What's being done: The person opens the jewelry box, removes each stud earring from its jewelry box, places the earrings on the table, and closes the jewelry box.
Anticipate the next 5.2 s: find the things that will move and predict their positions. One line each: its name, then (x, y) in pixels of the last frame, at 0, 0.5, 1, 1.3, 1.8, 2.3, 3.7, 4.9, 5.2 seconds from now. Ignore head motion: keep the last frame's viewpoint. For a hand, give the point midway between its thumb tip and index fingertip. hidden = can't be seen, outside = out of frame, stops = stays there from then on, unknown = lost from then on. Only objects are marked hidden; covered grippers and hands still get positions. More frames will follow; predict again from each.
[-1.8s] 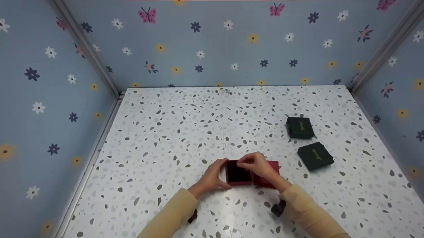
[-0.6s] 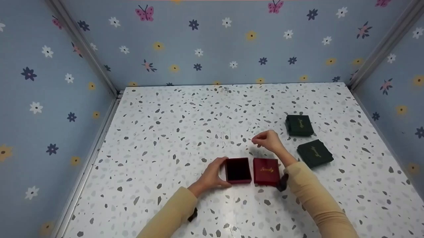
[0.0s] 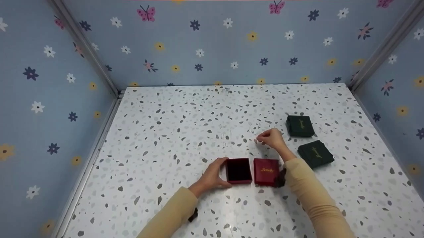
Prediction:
right hand: (253, 135) (253, 136) (252, 138) (252, 138) (252, 138) (255, 136) (251, 152) (253, 167) (253, 170)

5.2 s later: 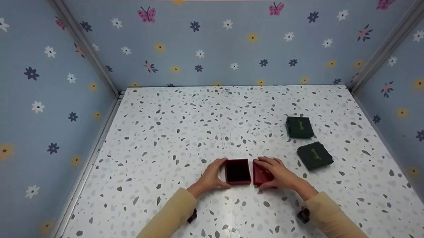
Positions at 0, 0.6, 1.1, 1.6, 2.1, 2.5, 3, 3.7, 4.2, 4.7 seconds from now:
red jewelry box base: (238, 171) (238, 172) (238, 171) (238, 172) (236, 172) (233, 173) (229, 177) (235, 182) stops
red jewelry box lid with gold lettering: (265, 173) (265, 172) (263, 172) (260, 171) (253, 170) (247, 169) (241, 169) (237, 170) stops
right hand: (252, 171) (253, 171) (252, 170) (249, 169) (242, 169) (237, 168) (230, 168) (226, 168) stops

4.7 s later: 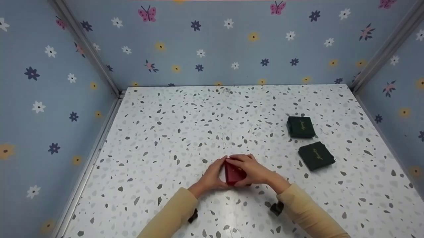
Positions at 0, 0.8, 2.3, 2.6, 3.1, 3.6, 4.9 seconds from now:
red jewelry box base: (236, 183) (236, 183) (241, 184) (242, 184) (243, 184) (242, 183) (229, 173)
red jewelry box lid with gold lettering: (237, 171) (237, 172) (239, 171) (241, 171) (241, 171) (241, 170) (226, 161)
left hand: (225, 167) (225, 168) (234, 169) (237, 170) (237, 169) (236, 168) (221, 159)
right hand: (226, 169) (226, 171) (239, 163) (246, 158) (262, 150) (274, 145) (302, 146)

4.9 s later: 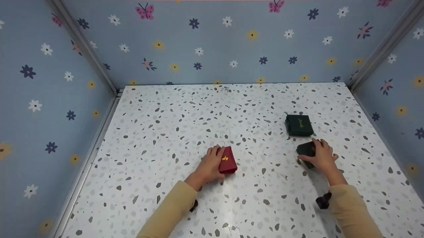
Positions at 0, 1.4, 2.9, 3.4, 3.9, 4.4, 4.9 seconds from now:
red jewelry box base: (228, 171) (203, 154) (180, 142) (175, 140) (173, 140) stops
red jewelry box lid with gold lettering: (225, 159) (198, 144) (174, 137) (169, 136) (165, 137) stops
dark green jewelry box: (313, 154) (312, 154) (282, 154) (268, 160) (254, 165) (246, 168) (242, 170)
left hand: (220, 158) (194, 142) (169, 135) (164, 134) (161, 134) stops
right hand: (301, 144) (304, 145) (271, 150) (257, 156) (244, 163) (235, 166) (231, 170)

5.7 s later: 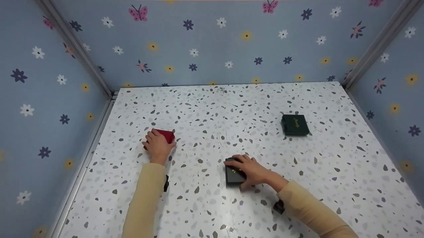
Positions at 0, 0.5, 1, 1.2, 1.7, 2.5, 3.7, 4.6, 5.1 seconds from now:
red jewelry box base: (167, 142) (156, 150) stops
left hand: (159, 133) (170, 131) (184, 136) (189, 139) (201, 150) (215, 166) (222, 168) stops

